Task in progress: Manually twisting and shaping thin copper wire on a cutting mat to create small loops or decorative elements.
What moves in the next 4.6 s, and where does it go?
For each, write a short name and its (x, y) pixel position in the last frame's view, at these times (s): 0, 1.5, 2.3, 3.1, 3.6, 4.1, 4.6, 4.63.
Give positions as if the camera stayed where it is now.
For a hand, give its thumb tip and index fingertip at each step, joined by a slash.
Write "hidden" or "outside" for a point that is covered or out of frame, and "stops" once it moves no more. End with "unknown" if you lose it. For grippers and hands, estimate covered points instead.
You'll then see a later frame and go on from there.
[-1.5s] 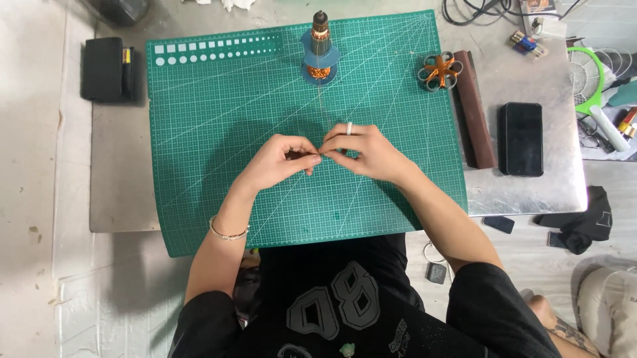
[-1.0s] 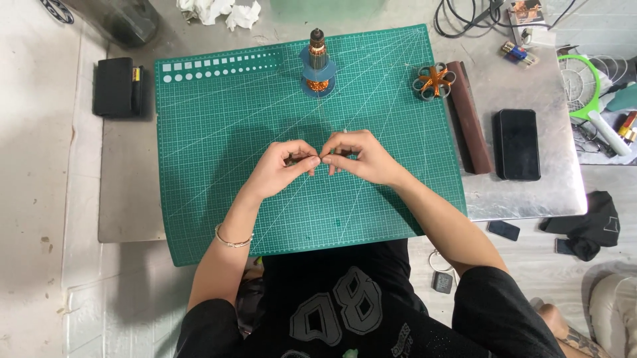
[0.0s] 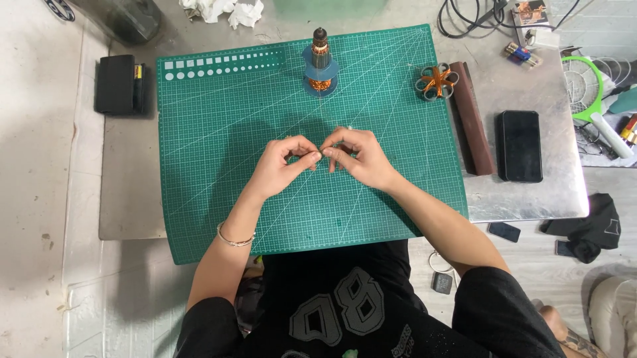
thin copper wire: (321, 135) (321, 137) (313, 136) (311, 133) (312, 137) (311, 138) (310, 130) (310, 130)

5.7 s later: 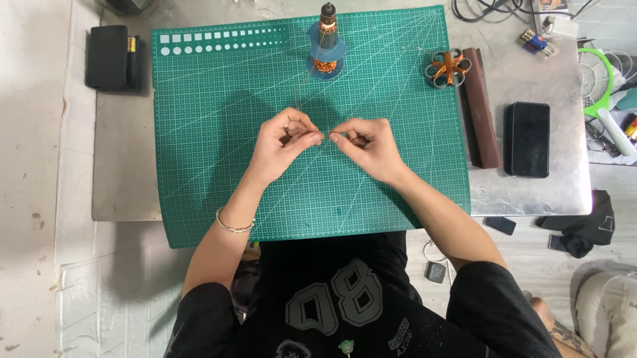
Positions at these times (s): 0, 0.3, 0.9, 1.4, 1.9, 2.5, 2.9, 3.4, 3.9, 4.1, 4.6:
left hand: (318, 136)/(316, 128) (316, 136)/(320, 133) (320, 139)/(321, 135) (310, 126)/(316, 133) (307, 125)/(310, 135) (317, 128)/(318, 134) (315, 128)/(320, 131) (318, 133)/(319, 130) (318, 131)/(319, 131) (317, 130)/(321, 132) (313, 126)/(318, 128)
right hand: (334, 138)/(329, 137) (341, 130)/(337, 132) (340, 132)/(337, 137) (338, 136)/(335, 139) (351, 110)/(349, 114) (324, 135)/(321, 132) (323, 139)/(320, 140) (323, 141)/(319, 142) (324, 140)/(320, 142) (325, 140)/(318, 142) (326, 137)/(320, 136)

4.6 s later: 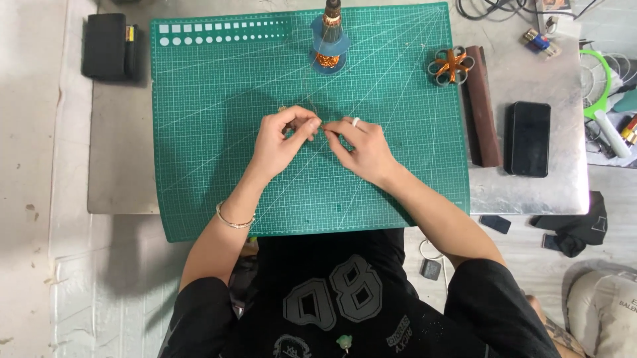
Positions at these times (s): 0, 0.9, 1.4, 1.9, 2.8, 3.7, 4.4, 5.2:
thin copper wire: (317, 111) (321, 118) (322, 115) (322, 125) (324, 129) stops
left hand: (316, 121)/(322, 123) (323, 140)/(328, 141) (323, 134)/(328, 129) (323, 136)/(326, 132) (319, 129)/(326, 132) (322, 136)/(325, 134) (321, 136)/(326, 136) (321, 138)/(329, 138)
right hand: (329, 132)/(323, 131) (333, 133)/(327, 134) (331, 140)/(323, 141) (330, 144)/(324, 145) (334, 138)/(326, 139) (333, 139)/(328, 142) stops

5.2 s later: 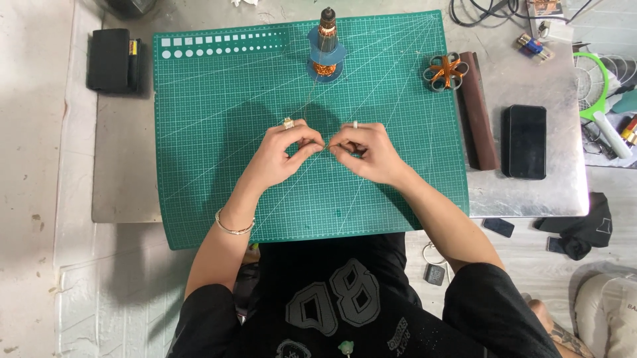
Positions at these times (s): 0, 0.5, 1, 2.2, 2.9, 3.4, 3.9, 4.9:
thin copper wire: (322, 139) (322, 139) (319, 133) (313, 121) (313, 123) (312, 122) (315, 121) (308, 123)
left hand: (319, 144)/(326, 144) (315, 139)/(322, 139) (310, 130)/(318, 131) (326, 138)/(328, 136) (326, 139)/(328, 144) (324, 139)/(327, 144) (325, 139)/(327, 148) (309, 131)/(312, 142)
right hand: (334, 148)/(328, 151) (337, 150)/(334, 155) (337, 148)/(333, 153) (334, 140)/(330, 140) (332, 141)/(328, 142) (332, 140)/(329, 141) (331, 141)/(331, 145) (402, 88)/(398, 94)

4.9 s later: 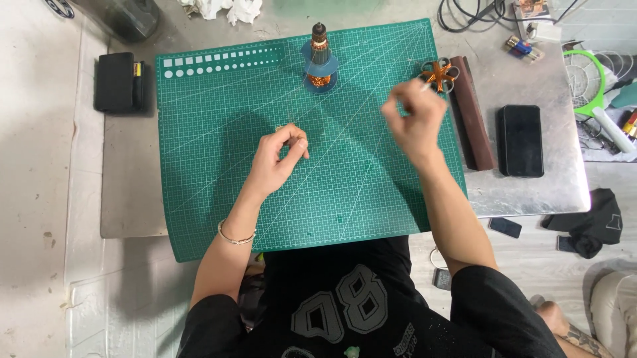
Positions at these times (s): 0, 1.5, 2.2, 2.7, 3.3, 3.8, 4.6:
left hand: (306, 139)/(309, 149) (314, 144)/(317, 150) (313, 144)/(316, 150) (316, 144)/(314, 148) (312, 143)/(313, 147) (315, 141)/(315, 141) (318, 153)/(322, 150)
right hand: (394, 93)/(390, 99) (329, 140)/(327, 139) (327, 144)/(325, 140) (324, 147)/(321, 141) (323, 148)/(320, 141) (321, 150)/(317, 141) (326, 149)/(325, 150)

